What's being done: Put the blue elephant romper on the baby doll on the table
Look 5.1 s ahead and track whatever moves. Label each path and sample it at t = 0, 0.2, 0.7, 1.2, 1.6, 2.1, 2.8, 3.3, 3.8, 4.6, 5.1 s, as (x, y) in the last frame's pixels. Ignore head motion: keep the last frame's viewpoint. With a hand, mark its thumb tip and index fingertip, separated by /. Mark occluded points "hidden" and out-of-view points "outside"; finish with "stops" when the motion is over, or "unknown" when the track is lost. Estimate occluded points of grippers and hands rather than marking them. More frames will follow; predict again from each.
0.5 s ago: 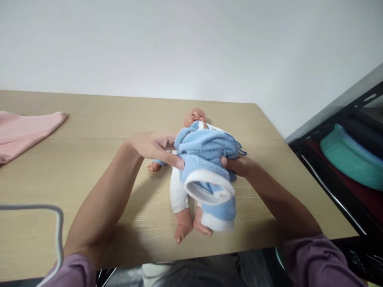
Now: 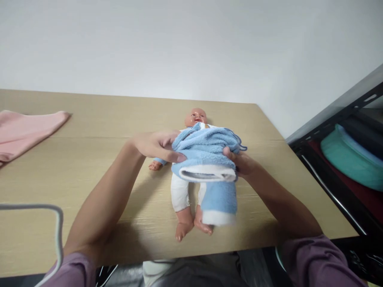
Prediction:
blue elephant romper: (208, 159) (204, 159) (217, 161) (193, 227) (191, 220) (192, 213) (196, 203) (202, 200) (205, 204) (214, 202) (211, 200)
left hand: (183, 166)/(174, 164) (184, 155)/(172, 153) (208, 170)/(209, 158) (173, 229)/(173, 221) (180, 227)/(179, 223) (173, 217)/(170, 203) (177, 214)/(177, 195) (174, 176)/(176, 166) (215, 193)/(213, 183) (194, 217)/(207, 200) (211, 195)/(209, 192)
right hand: (217, 150)/(198, 149) (207, 153)/(192, 150) (218, 160)/(221, 151) (188, 234)/(184, 225) (188, 226)/(188, 205) (193, 219)/(191, 210) (205, 199)/(200, 180) (215, 204)/(207, 191) (222, 223)/(215, 207) (236, 196)/(228, 198) (239, 217)/(219, 205)

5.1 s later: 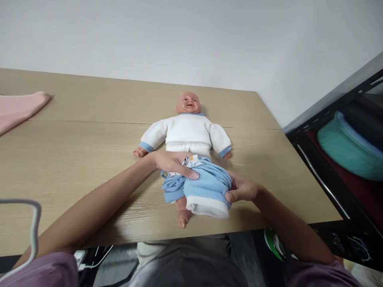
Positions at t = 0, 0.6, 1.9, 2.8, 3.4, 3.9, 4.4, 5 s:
blue elephant romper: (200, 185) (201, 178) (208, 201) (211, 190) (210, 188) (209, 185) (207, 179) (198, 175)
right hand: (227, 201)/(209, 191) (214, 174)/(210, 171) (214, 208)/(214, 196) (226, 197)/(223, 187) (227, 196)/(221, 190) (219, 193)/(220, 180) (227, 183)/(223, 177) (221, 160)/(219, 160)

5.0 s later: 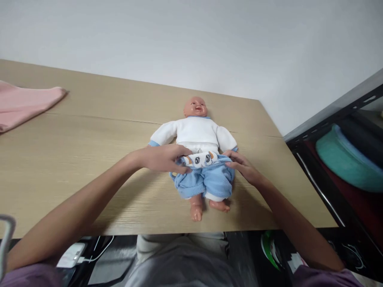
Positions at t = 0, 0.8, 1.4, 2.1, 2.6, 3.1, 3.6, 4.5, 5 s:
blue elephant romper: (203, 174) (196, 157) (196, 158) (195, 159) (196, 156) (197, 160) stops
left hand: (190, 171)/(188, 168) (180, 137)/(178, 141) (177, 133)/(176, 137) (181, 135)/(177, 142) (177, 133)/(173, 138) (178, 140)/(175, 145) (177, 133)/(177, 137) (176, 135)/(174, 139) (175, 130)/(174, 137)
right hand: (225, 161)/(223, 162) (211, 141)/(213, 143) (218, 143)/(215, 146) (211, 140)/(213, 144) (219, 139)/(215, 142) (216, 144)/(217, 149) (219, 139)/(218, 145) (223, 136)/(222, 138) (223, 136)/(225, 142)

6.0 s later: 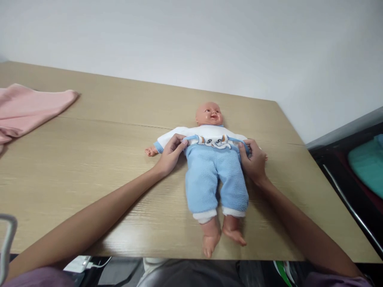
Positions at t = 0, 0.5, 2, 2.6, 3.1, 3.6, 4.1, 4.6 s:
blue elephant romper: (215, 169) (215, 169) (209, 167) (208, 167) (208, 165) (209, 168) stops
left hand: (189, 141)/(188, 144) (186, 143)/(185, 146) (178, 129)/(176, 134) (190, 129)/(187, 129) unknown
right hand: (240, 145)/(240, 148) (183, 133)/(175, 129) (196, 125)/(199, 127) (200, 124)/(204, 128) (206, 120)/(208, 125) (212, 128)/(216, 132) (222, 136)/(231, 142) (254, 162)/(256, 150)

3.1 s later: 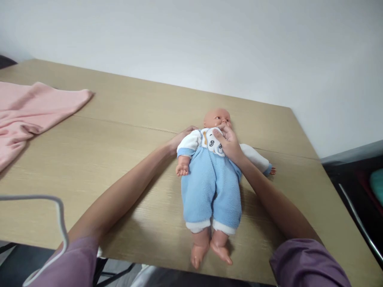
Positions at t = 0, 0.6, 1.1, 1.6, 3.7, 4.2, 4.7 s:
right hand: (213, 130)/(215, 133) (219, 137)/(223, 140) (229, 146)/(237, 152) (260, 175)/(264, 162) (245, 144)/(242, 149) unknown

